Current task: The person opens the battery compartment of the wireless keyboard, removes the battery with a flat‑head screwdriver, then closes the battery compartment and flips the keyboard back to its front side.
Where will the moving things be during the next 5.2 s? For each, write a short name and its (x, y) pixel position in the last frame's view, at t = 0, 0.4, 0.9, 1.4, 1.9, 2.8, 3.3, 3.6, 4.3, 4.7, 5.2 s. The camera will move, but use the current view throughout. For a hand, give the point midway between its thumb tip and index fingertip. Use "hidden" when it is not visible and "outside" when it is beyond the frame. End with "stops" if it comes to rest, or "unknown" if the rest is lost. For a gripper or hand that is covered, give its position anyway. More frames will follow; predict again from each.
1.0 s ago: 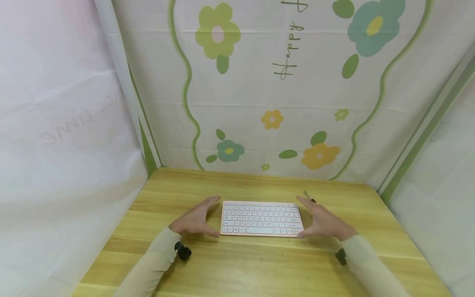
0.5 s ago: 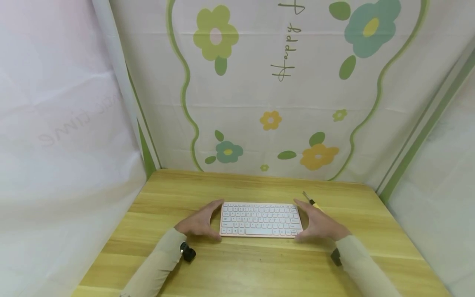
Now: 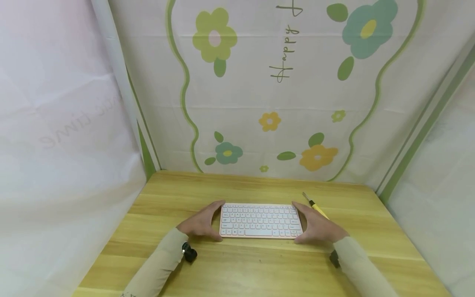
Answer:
pink wireless keyboard with white keys: (261, 220) (261, 220) (261, 218) (260, 214) (262, 210) (271, 210) (272, 210) (272, 209) (275, 210) (273, 209) (267, 202)
left hand: (224, 222) (224, 222) (224, 217) (224, 209) (229, 199) (245, 185) (246, 185) (246, 184) (243, 182) (246, 188) (252, 214)
right hand: (295, 223) (294, 222) (294, 223) (293, 222) (286, 209) (248, 184) (244, 186) (243, 186) (242, 187) (246, 180) (259, 170)

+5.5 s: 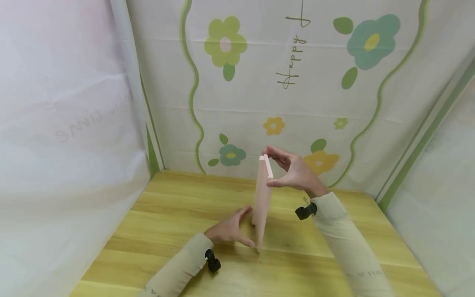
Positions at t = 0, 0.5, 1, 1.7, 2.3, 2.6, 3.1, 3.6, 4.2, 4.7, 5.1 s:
pink wireless keyboard with white keys: (262, 202) (255, 200) (257, 197) (260, 204) (258, 218) (258, 225) (258, 229) stops
left hand: (253, 226) (253, 228) (246, 224) (223, 216) (221, 218) (223, 222) (225, 225) stops
right hand: (266, 165) (259, 159) (272, 159) (294, 192) (296, 218) (295, 228) (294, 233) (294, 234) (293, 223) (288, 219) (284, 219)

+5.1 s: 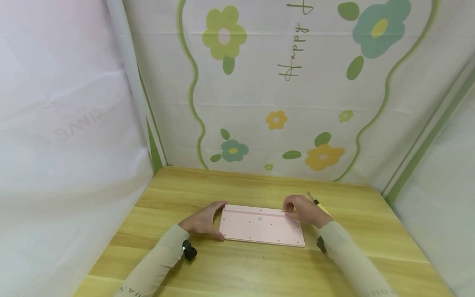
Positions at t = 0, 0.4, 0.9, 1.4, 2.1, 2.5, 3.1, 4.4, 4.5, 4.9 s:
right hand: (287, 215) (286, 215) (286, 214) (286, 215) (285, 216) (285, 215) (286, 215) (289, 204) stops

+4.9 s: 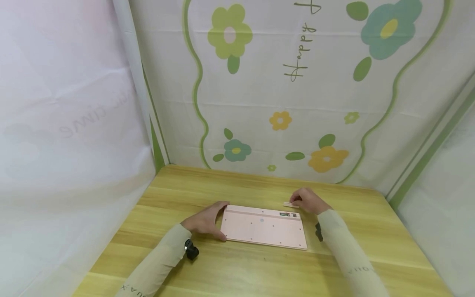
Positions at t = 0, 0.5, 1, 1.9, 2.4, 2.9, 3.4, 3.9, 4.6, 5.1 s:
yellow-handled flat-head screwdriver: (325, 211) (325, 211) (325, 211) (325, 211) (325, 212) (325, 212) (328, 211) (330, 208) (319, 205) (310, 208)
right hand: (293, 205) (291, 204) (304, 200) (328, 216) (327, 217) (326, 215) (328, 215) (330, 212) (320, 209) (311, 211)

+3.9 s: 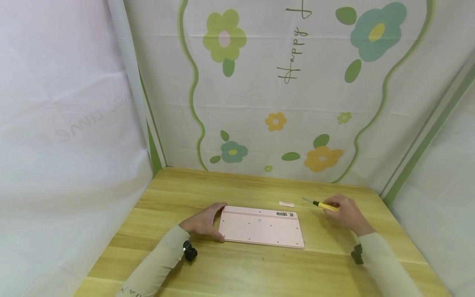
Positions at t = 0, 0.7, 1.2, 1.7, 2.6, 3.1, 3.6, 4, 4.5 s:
yellow-handled flat-head screwdriver: (325, 206) (314, 203) (306, 206) (303, 207) (299, 205) (306, 209) (308, 210) (309, 211) (314, 210)
right hand: (326, 210) (316, 208) (307, 210) (305, 212) (302, 211) (309, 215) (310, 214) (312, 215) (316, 213)

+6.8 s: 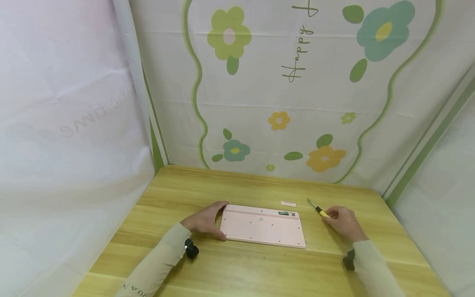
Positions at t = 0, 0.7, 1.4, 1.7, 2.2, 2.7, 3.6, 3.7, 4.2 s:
green battery: (284, 214) (284, 214) (284, 214) (284, 214) (283, 212) (284, 212) (289, 212) (292, 212) (302, 202)
right hand: (327, 219) (319, 211) (293, 215) (289, 217) (287, 217) (287, 217) (294, 216) (296, 215) (306, 206)

